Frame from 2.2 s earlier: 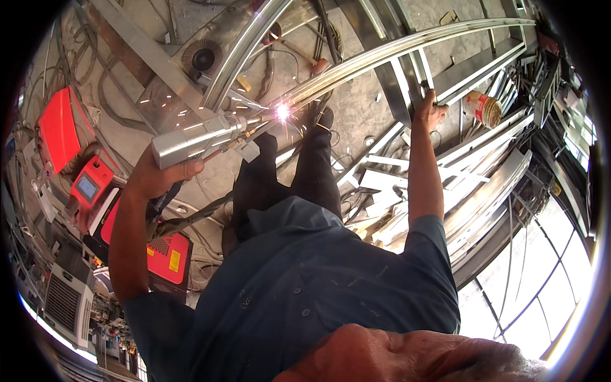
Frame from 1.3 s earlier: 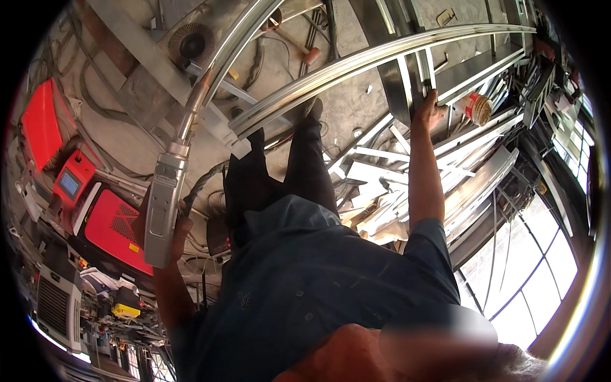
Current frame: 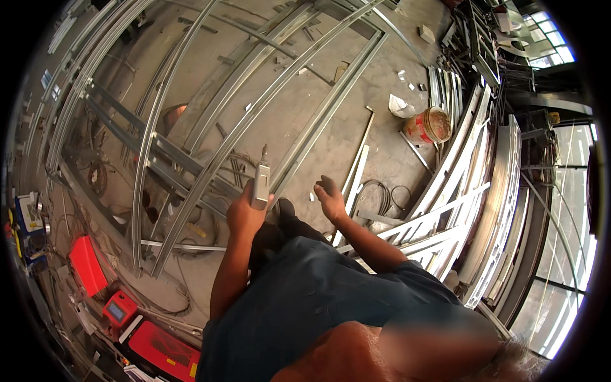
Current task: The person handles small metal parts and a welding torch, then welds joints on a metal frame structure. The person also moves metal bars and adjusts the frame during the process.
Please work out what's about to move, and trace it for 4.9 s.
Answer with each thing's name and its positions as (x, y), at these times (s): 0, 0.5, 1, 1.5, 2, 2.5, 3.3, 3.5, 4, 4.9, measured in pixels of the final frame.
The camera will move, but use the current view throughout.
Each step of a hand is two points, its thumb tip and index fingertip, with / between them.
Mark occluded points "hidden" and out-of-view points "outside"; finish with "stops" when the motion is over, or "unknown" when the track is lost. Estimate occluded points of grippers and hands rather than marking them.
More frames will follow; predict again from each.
silver laser welding torch: (262, 183) (266, 161) (265, 160) (268, 159) (262, 164) (270, 167) stops
left hand: (271, 197)/(257, 183) (272, 175)/(259, 161) (271, 176)/(256, 161) (273, 186)/(257, 168) (262, 195)/(249, 187) (270, 199)/(252, 200) (269, 216)/(247, 211) (270, 221)/(250, 218) (259, 213)/(245, 211) (297, 116)/(288, 111)
right hand: (316, 186)/(322, 177) (349, 142)/(355, 131) (314, 83)/(312, 87) (304, 67)/(297, 71) (286, 60)/(289, 64) (260, 69)/(260, 73) (261, 53)/(262, 55) (289, 19)/(296, 20) (331, 40)/(337, 42) (372, 58)/(376, 61)

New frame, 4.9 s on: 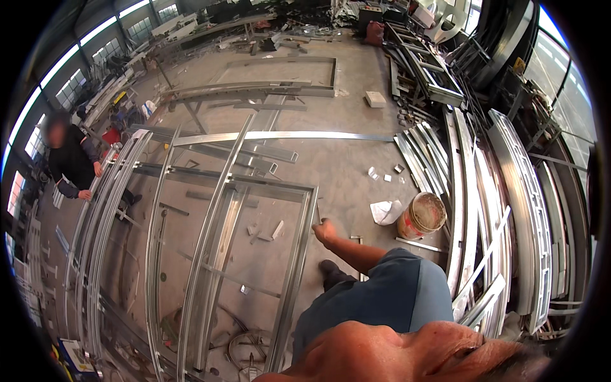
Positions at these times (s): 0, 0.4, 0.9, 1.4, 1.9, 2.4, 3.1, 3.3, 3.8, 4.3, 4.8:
long shiny flat metal bar: (286, 136) (286, 136) (286, 136) (286, 136) (286, 136) (286, 136) (286, 136) (286, 136) (268, 155) (258, 128) (251, 114)
left hand: (262, 335)/(254, 332) (266, 304)/(258, 302) (262, 295)/(256, 294) (260, 294)/(255, 294) (259, 293)/(255, 294) (260, 294)/(257, 296) (267, 301)/(267, 305) (299, 319)/(304, 317) (269, 262)/(266, 269) (280, 234)/(275, 240) (290, 232)/(285, 239)
right hand: (314, 226)/(323, 220) (307, 201)/(314, 197) (304, 216)/(306, 210) (305, 221)/(304, 212) (305, 222)/(303, 213) (306, 222)/(305, 214) (282, 149)/(281, 141) (281, 144)/(280, 134) (278, 143)/(273, 138) (275, 121)/(272, 116) (272, 111)/(270, 111)

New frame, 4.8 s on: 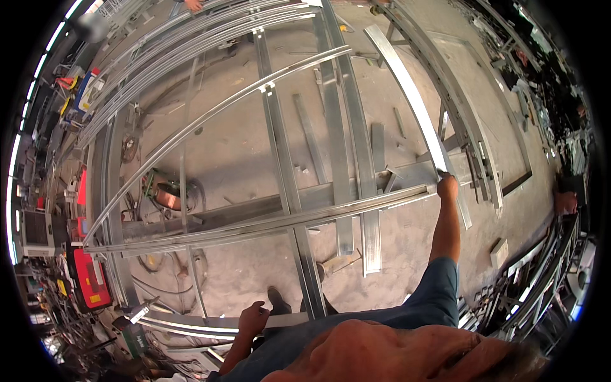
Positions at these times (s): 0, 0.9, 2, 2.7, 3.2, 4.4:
long shiny flat metal bar: (430, 138) (415, 140) stops
long grooved metal rail: (258, 227) (258, 227) (197, 224) (157, 198) stops
long grooved metal rail: (205, 117) (205, 117) (205, 117) (148, 162) (122, 191) (122, 191)
left hand: (268, 311)/(262, 303) (217, 309)/(214, 297) (128, 245)/(129, 242) (144, 243)/(145, 238) (147, 247)/(152, 257) (146, 243)/(146, 258)
right hand: (445, 178)/(444, 173) (280, 146)/(286, 120) (226, 225)/(243, 203) (157, 160)/(168, 146) (137, 141)/(148, 122) (140, 124)/(153, 104)

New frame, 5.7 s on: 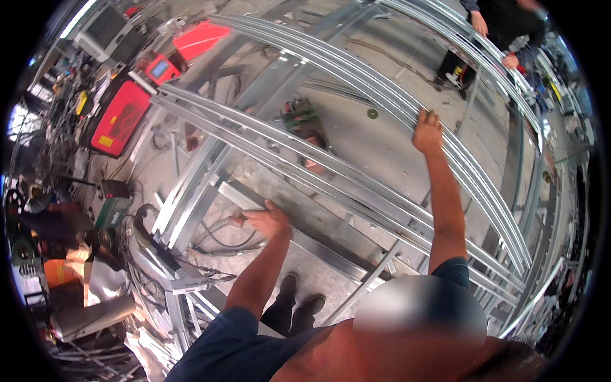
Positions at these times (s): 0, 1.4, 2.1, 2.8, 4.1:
silver laser welding torch: (189, 285) (189, 285) (189, 285) (189, 285) outside
long grooved metal rail: (401, 112) (328, 272) (293, 311) (287, 300) (416, 377)
bundle of metal rails: (401, 100) (432, 104) stops
left hand: (269, 200)/(243, 215) (279, 221)/(294, 209) (275, 274)/(279, 270) (212, 308)/(221, 299) outside
right hand: (416, 132)/(422, 109) (443, 365)/(448, 351) (384, 351)/(385, 346) (356, 348)/(366, 339) (392, 368)/(421, 359)

